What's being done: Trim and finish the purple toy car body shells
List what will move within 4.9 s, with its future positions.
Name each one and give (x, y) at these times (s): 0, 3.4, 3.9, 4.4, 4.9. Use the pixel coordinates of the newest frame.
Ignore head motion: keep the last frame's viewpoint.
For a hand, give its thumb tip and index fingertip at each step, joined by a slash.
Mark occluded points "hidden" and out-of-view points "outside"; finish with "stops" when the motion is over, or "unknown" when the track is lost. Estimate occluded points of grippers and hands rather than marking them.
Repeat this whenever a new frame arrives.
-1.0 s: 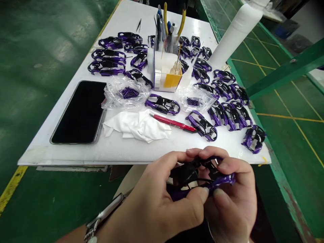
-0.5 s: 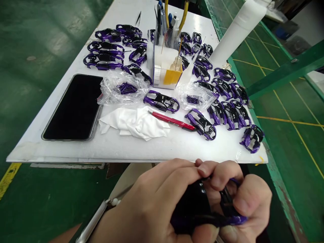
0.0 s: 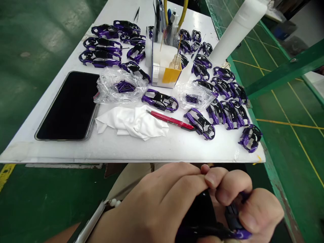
purple toy car body shell: (213, 216) hidden (110, 93) (73, 65) (86, 67)
right hand: (229, 238)/(246, 233) (165, 22)/(167, 19) unknown

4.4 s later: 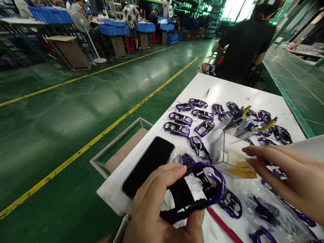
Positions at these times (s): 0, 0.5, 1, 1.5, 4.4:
purple toy car body shell: (192, 192) (203, 203) (219, 220) (220, 220) hidden
left hand: (194, 198)/(182, 171) (203, 212)/(195, 182) (218, 228)/(211, 201) (211, 229)/(208, 189) unknown
right hand: (253, 164)/(243, 154) (268, 163)/(271, 136) (274, 160)/(272, 158) (280, 174)/(274, 159) outside

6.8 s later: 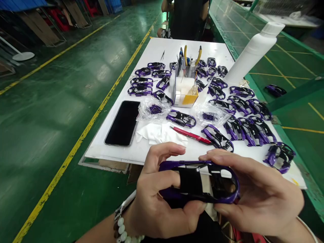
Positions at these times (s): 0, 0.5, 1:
purple toy car body shell: (199, 182) (200, 168) (189, 162)
left hand: (194, 194)/(192, 197) (197, 189)/(182, 163) (199, 185)/(199, 161)
right hand: (209, 198)/(217, 158) (210, 186)/(221, 151) (203, 187)/(212, 155)

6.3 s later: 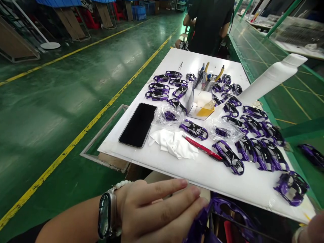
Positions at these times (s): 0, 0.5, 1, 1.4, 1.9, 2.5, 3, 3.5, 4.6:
purple toy car body shell: (220, 219) (220, 220) (200, 175) (196, 158) (231, 180) (237, 189) (239, 192) (240, 189) (226, 184)
left hand: (188, 215)/(199, 207) (189, 213)/(205, 209) (183, 182)/(193, 190) (178, 179)/(194, 182) (207, 201)/(226, 208) (222, 213)/(239, 221) (220, 214)/(238, 225) (222, 217)/(236, 217) (219, 189)/(206, 162)

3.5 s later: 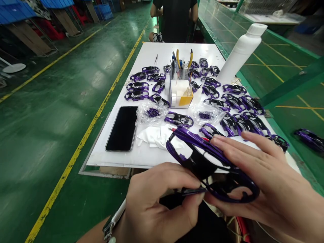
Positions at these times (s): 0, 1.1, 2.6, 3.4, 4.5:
purple toy car body shell: (212, 165) (203, 165) (198, 171) (203, 173) (207, 174)
left hand: (202, 195)/(208, 192) (194, 171)/(184, 149) (196, 172)/(180, 157) (203, 177)/(183, 161) (204, 176)/(186, 161)
right hand: (213, 196)/(218, 150) (224, 180)/(206, 150) (211, 180)/(211, 162) (212, 179)/(217, 164) (220, 176)/(225, 169)

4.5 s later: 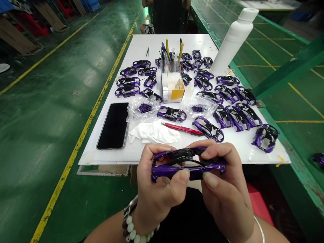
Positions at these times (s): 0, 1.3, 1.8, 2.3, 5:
purple toy car body shell: (318, 161) (318, 161) (322, 176) (184, 162) (174, 132)
right hand: (206, 167)/(210, 160) outside outside (186, 177)/(187, 149) unknown

